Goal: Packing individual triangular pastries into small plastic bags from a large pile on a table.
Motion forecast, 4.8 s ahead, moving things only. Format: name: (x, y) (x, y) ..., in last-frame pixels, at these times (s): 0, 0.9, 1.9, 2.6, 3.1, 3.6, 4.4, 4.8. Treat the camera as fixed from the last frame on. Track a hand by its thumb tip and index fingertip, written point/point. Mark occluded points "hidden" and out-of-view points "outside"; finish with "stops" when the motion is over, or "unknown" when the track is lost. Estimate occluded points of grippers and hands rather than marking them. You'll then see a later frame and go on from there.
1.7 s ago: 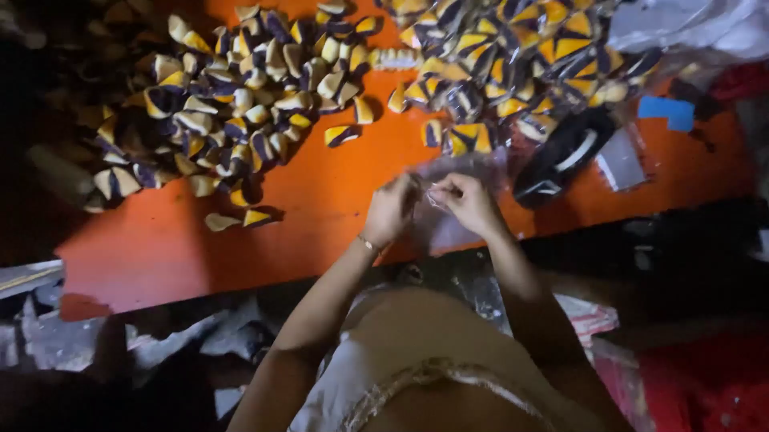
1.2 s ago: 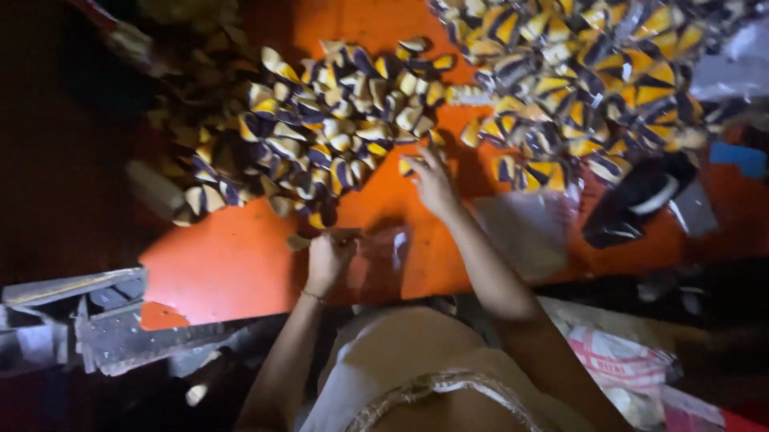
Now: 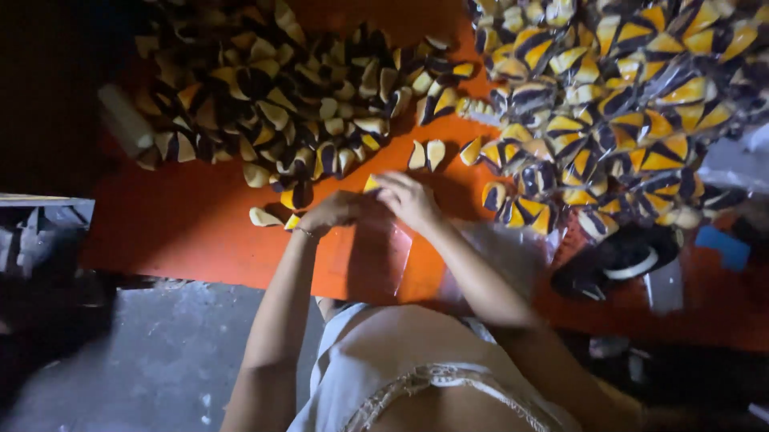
small clear plastic bag: (382, 250) (349, 231) (327, 213) (374, 252) (360, 234) (349, 227) (442, 263) (455, 337)
yellow and purple triangular pastry: (375, 184) (329, 251) (299, 238) (359, 280) (334, 270) (344, 259) (428, 294) hidden
cream and purple triangular pastry: (435, 154) (435, 154) (430, 155) (349, 242) (326, 225) (328, 211) (422, 242) hidden
cream and purple triangular pastry: hidden (421, 187) (421, 187) (421, 187) (430, 170) hidden hidden hidden
yellow and purple triangular pastry: (472, 151) (472, 151) hidden (447, 196) hidden hidden hidden hidden
left hand: (365, 209)/(369, 210) (347, 229)/(342, 232) (303, 201)/(310, 206) (368, 252)/(366, 241) (337, 236)/(343, 229) (353, 229)/(347, 204) (444, 273)/(452, 249) (473, 329)/(476, 312)
right hand: (381, 193)/(373, 178) (388, 226)/(383, 210) (425, 166)/(442, 140) (433, 214)/(446, 187) (418, 172)/(437, 155) (354, 243)/(364, 216) (499, 315)/(533, 316) (462, 346)/(461, 343)

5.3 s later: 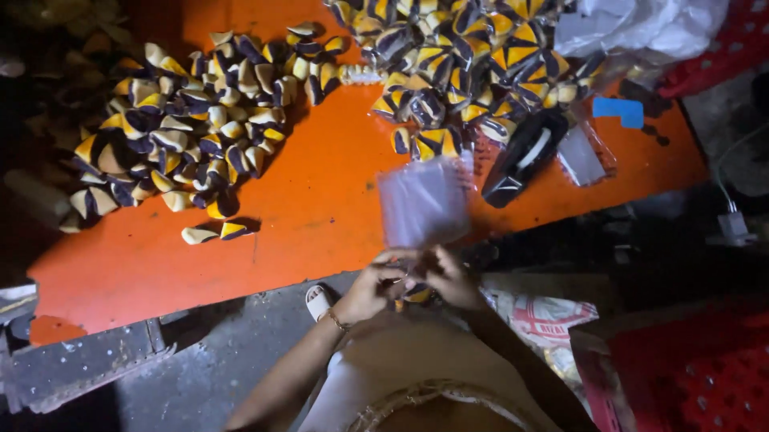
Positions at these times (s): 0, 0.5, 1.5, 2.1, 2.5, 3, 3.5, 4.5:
small clear plastic bag: (412, 281) (368, 283) (454, 227) (432, 239) hidden hidden hidden hidden
small clear plastic bag: hidden hidden hidden hidden (417, 213) (327, 251) (204, 297) (221, 245)
cream and purple triangular pastry: (198, 235) (198, 235) (198, 235) (198, 235) (198, 235) (198, 235) (198, 235) (225, 259)
yellow and purple triangular pastry: (233, 230) (233, 230) (233, 230) (233, 230) (233, 230) (233, 230) (233, 230) (242, 261)
yellow and purple triangular pastry: hidden hidden hidden hidden hidden hidden (247, 163) (263, 171)
left hand: (417, 288)/(416, 286) (359, 280)/(359, 284) (449, 212)/(454, 183) (414, 215)/(416, 210) (414, 220)/(414, 216) (299, 252)/(307, 254) (177, 304)/(190, 292) (193, 230)/(197, 219)
right hand: (422, 270)/(418, 254) (368, 277)/(371, 274) (507, 197)/(518, 201) (428, 254)/(434, 220) (428, 191)/(431, 159) (332, 224)/(323, 222) (254, 175)/(236, 154) (219, 276)/(216, 258)

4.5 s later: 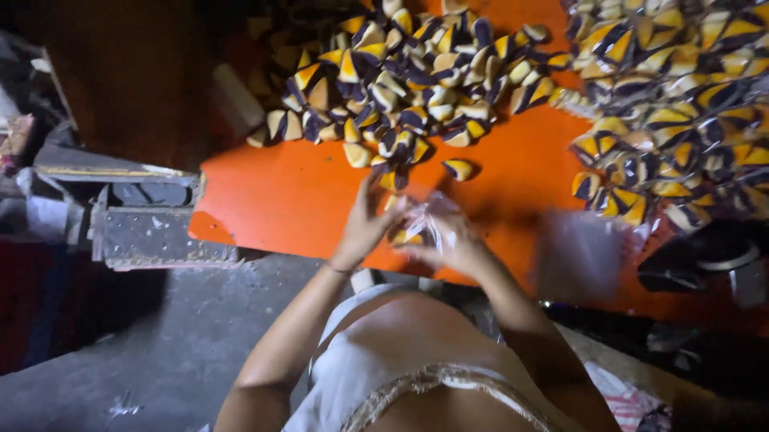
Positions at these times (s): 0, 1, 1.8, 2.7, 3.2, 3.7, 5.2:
small clear plastic bag: (423, 226) (378, 275) (336, 217) (345, 240) (352, 262) (351, 239) (505, 299)
cream and purple triangular pastry: (400, 233) (369, 291) (329, 231) (349, 255) (356, 274) (353, 253) hidden
yellow and purple triangular pastry: (408, 239) (370, 298) (328, 242) (346, 265) (355, 285) (351, 264) hidden
yellow and purple triangular pastry: hidden (406, 199) (406, 184) (317, 236) (323, 267) (319, 240) hidden
cream and purple triangular pastry: hidden hidden hidden (412, 189) (395, 193) (387, 194) hidden
left hand: (408, 204)/(404, 190) (355, 271)/(357, 272) (321, 207)/(326, 212) (336, 229)/(333, 227) (336, 255)/(335, 253) (333, 229)/(334, 226) (523, 281)/(512, 280)
right hand: (407, 253)/(413, 236) (408, 203)/(412, 193) (404, 202)/(412, 184) (409, 204)/(405, 199) (392, 178)/(378, 168) (385, 200)/(383, 169) (526, 299)/(524, 292)

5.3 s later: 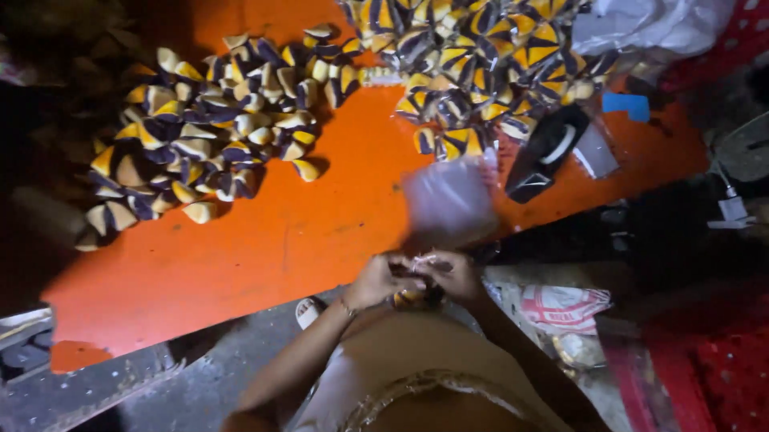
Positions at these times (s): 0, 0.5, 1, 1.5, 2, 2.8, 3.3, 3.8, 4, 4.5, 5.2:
small clear plastic bag: (413, 278) (439, 283) (468, 271) (505, 225) (471, 237) hidden hidden hidden hidden hidden hidden
small clear plastic bag: hidden hidden hidden hidden hidden (415, 215) (242, 285) (235, 277) (242, 269) (281, 226) (242, 272)
yellow and purple triangular pastry: hidden hidden hidden hidden hidden hidden (237, 185) (251, 207) (251, 205) (281, 242) (227, 309)
left hand: (421, 273)/(416, 268) (453, 280)/(449, 274) (471, 272)/(468, 261) (498, 213)/(502, 190) (466, 221)/(468, 214) (411, 213)/(414, 207) (208, 285)/(221, 276) (211, 267)/(222, 252) (219, 260)/(226, 247) (253, 214)/(239, 207) (211, 280)/(214, 283)
right hand: (423, 267)/(416, 257) (447, 281)/(452, 268) (473, 271)/(474, 275) (532, 188)/(539, 188) (484, 224)/(489, 211) (422, 194)/(419, 193) (234, 202)/(236, 176) (233, 173)/(220, 151) (254, 212)/(241, 199) (288, 253)/(274, 233) (256, 193)/(250, 179)

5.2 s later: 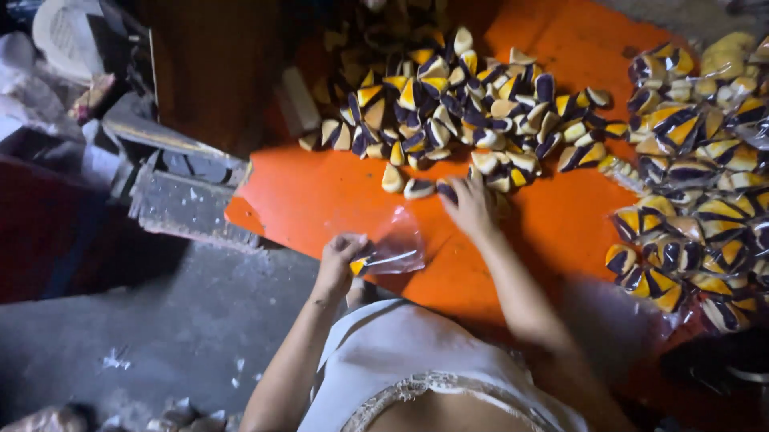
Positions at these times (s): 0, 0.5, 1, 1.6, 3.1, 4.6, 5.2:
small clear plastic bag: (392, 246) (374, 221) (379, 218) (422, 238) (436, 232) (549, 381) (563, 382)
yellow and purple triangular pastry: (359, 264) (350, 231) (359, 232) (401, 263) (419, 253) hidden hidden
yellow and purple triangular pastry: (447, 192) (446, 204) (448, 206) (388, 230) (426, 218) hidden hidden
left hand: (367, 235)/(364, 237) (364, 205)/(361, 207) (373, 200)/(371, 205) (407, 232)/(405, 233) (439, 230)/(434, 215) (575, 397)/(573, 391) (571, 376)/(566, 364)
right hand: (442, 189)/(448, 175) (462, 186)/(469, 166) (447, 211)/(455, 196) (483, 207)/(497, 194) (434, 244)/(455, 221) (555, 376)/(563, 371) (602, 384)/(603, 393)

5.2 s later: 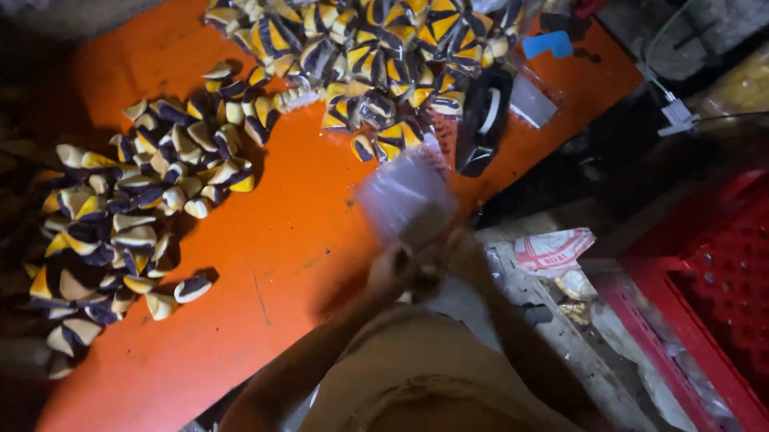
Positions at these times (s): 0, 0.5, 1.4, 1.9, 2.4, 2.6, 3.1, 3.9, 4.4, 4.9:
small clear plastic bag: (421, 271) (439, 213) hidden hidden hidden hidden hidden hidden hidden hidden
small clear plastic bag: hidden hidden (395, 199) (278, 302) (193, 391) (208, 371) (250, 332) (255, 321) (214, 351) (195, 330)
yellow and purple triangular pastry: (243, 182) (243, 182) (243, 182) (243, 182) (210, 261) (210, 259) (210, 259) (210, 259) (210, 259) hidden
yellow and purple triangular pastry: hidden hidden hidden hidden (176, 221) (176, 221) (206, 218) (183, 263) (205, 232) (167, 261)
left hand: (418, 263)/(412, 257) (429, 202)/(426, 193) (397, 209)/(394, 204) (256, 321)/(263, 318) (166, 401)/(176, 385) (184, 379)/(191, 364) (217, 347)/(222, 329) (225, 341)/(228, 319) (187, 367)/(196, 348) (187, 337)/(196, 321)
right hand: (438, 242)/(446, 246) (478, 179)/(486, 176) (398, 198)/(390, 175) (273, 266)/(271, 267) (179, 273)/(171, 266) (184, 257)/(183, 237) (240, 225)/(207, 210) (210, 259)/(189, 248) (211, 237)/(200, 216) (181, 265)/(167, 248)

